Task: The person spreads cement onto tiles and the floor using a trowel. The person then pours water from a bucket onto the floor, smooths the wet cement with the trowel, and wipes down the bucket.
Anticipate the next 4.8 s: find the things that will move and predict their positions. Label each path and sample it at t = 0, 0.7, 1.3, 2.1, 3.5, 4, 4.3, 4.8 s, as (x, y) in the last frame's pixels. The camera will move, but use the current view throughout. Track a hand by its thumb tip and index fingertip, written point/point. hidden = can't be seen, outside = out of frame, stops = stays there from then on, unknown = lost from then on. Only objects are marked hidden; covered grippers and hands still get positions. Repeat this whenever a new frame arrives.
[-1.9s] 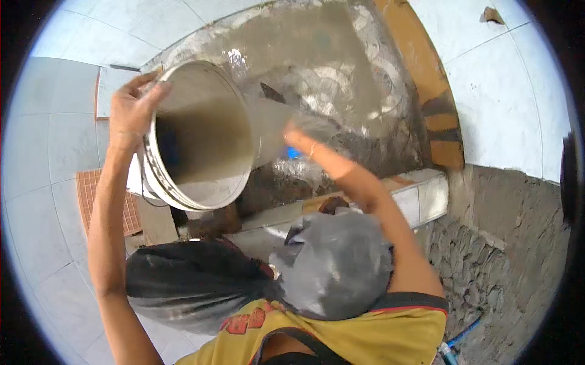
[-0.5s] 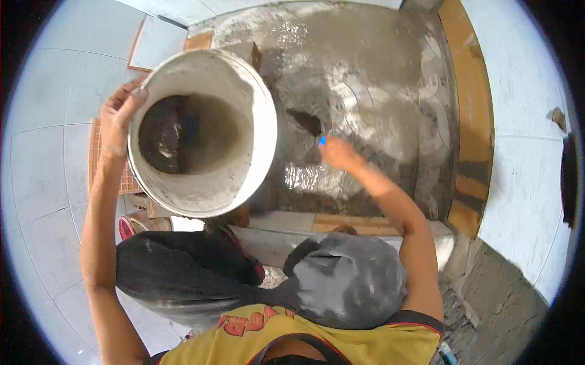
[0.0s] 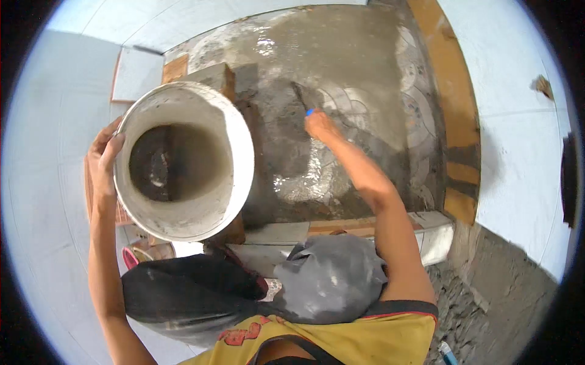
blue-handled trowel: (306, 107) (371, 105) (364, 72) (355, 79) (382, 82) (379, 78) (376, 69) (366, 68)
round perforated drain cover: (358, 56) (358, 56) (358, 56) (358, 56) hidden hidden (362, 54) (317, 76)
right hand: (305, 120)/(312, 119) (370, 118)/(381, 117) (362, 77)/(367, 83) (345, 91)/(353, 91) (374, 97)/(384, 80) (376, 89)/(378, 82) (373, 78)/(373, 77) (366, 78)/(368, 67)

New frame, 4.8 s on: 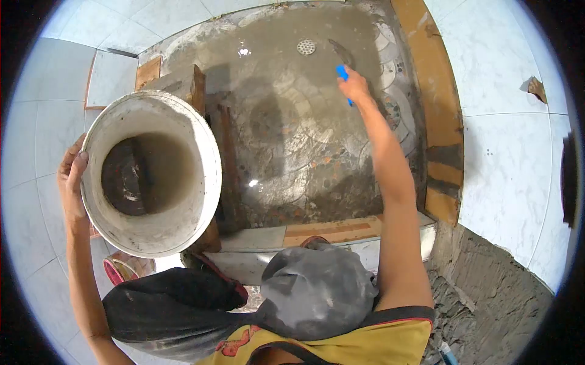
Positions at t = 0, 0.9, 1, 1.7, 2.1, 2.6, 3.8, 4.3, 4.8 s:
white plastic bucket: (150, 173) (148, 173) (148, 173) (149, 173) (145, 171) (138, 174) (152, 178) (171, 183) (169, 189)
blue-handled trowel: (343, 67) (321, 178) (326, 187) (360, 189) hidden hidden (366, 169) (331, 174) (306, 166)
round perforated drain cover: (306, 47) (306, 47) (306, 47) (306, 47) (288, 85) (280, 88) (195, 82) hidden hidden
right hand: (342, 77)/(345, 65) (320, 192)/(324, 190) (327, 202)/(331, 200) (313, 119)/(318, 109) (288, 104)/(287, 93) (279, 101)/(280, 87) (355, 178)/(361, 174) (321, 164)/(322, 170) (295, 164)/(299, 164)

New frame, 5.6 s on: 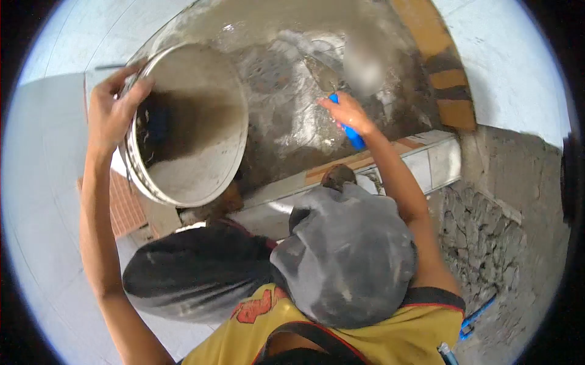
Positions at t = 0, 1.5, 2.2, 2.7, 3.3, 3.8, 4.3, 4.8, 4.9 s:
white plastic bucket: (181, 126) (165, 132) (183, 125) (182, 126) (177, 125) (172, 127) (166, 129) (164, 133) (163, 135)
blue-handled trowel: (332, 93) (437, 166) stops
blue sponge: (158, 123) (156, 127) (314, 111) (347, 108) (417, 126) (424, 119) (390, 127) (361, 75) (354, 57)
left hand: (146, 81)/(142, 65) (148, 83)/(139, 69) (124, 100)/(125, 81) (118, 101)/(119, 83) (109, 108)/(109, 92) (102, 114)/(104, 98) (95, 125)/(100, 111) (86, 131)/(92, 119) (83, 132)/(89, 120)
right hand: (325, 102)/(335, 110) (175, 134)/(164, 115) (282, 112)/(287, 103) (327, 112)/(340, 97) (401, 113)/(411, 114) (402, 108)/(417, 109) (379, 114)/(391, 111) (358, 83)/(367, 76) (356, 57)/(363, 50)

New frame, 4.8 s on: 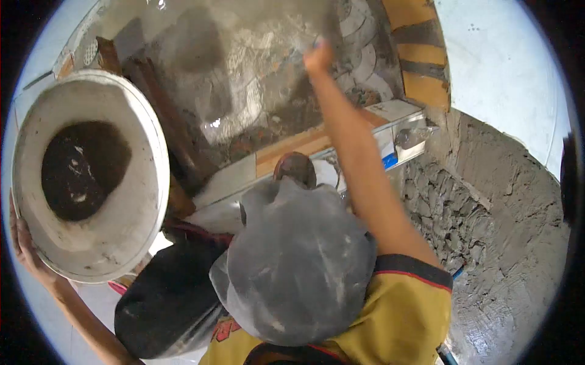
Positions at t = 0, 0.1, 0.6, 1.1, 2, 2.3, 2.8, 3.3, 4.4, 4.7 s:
white plastic bucket: (90, 175) (90, 177) (91, 176) (85, 175) (68, 184) (66, 209) (73, 180) (77, 179) (80, 113) (56, 103)
blue sponge: (316, 44) (312, 25) (317, 71) (300, 98) (260, 15) (188, 32) (97, 170) (278, 73) outside outside
right hand: (310, 49)/(321, 42) (312, 22)/(321, 14) (322, 76)/(316, 67) (301, 100)/(301, 94) (255, 24)/(258, 24) (171, 27)/(172, 24) (103, 176)/(98, 165) (264, 66)/(263, 64) outside unknown

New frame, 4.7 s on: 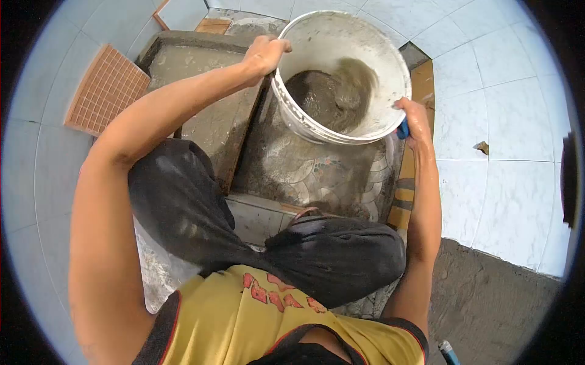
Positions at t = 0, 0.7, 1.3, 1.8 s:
white plastic bucket: (339, 80) (296, 71) (278, 55) (275, 33)
blue sponge: (403, 128) (358, 42) (252, 22) (187, 47)
left hand: (289, 48)/(287, 55) (234, 96)/(244, 109) (257, 119)/(265, 121) (270, 112)/(271, 120)
right hand: (401, 102)/(395, 108) (332, 28)/(347, 35) (231, 36)/(268, 24) (182, 74)/(203, 32)

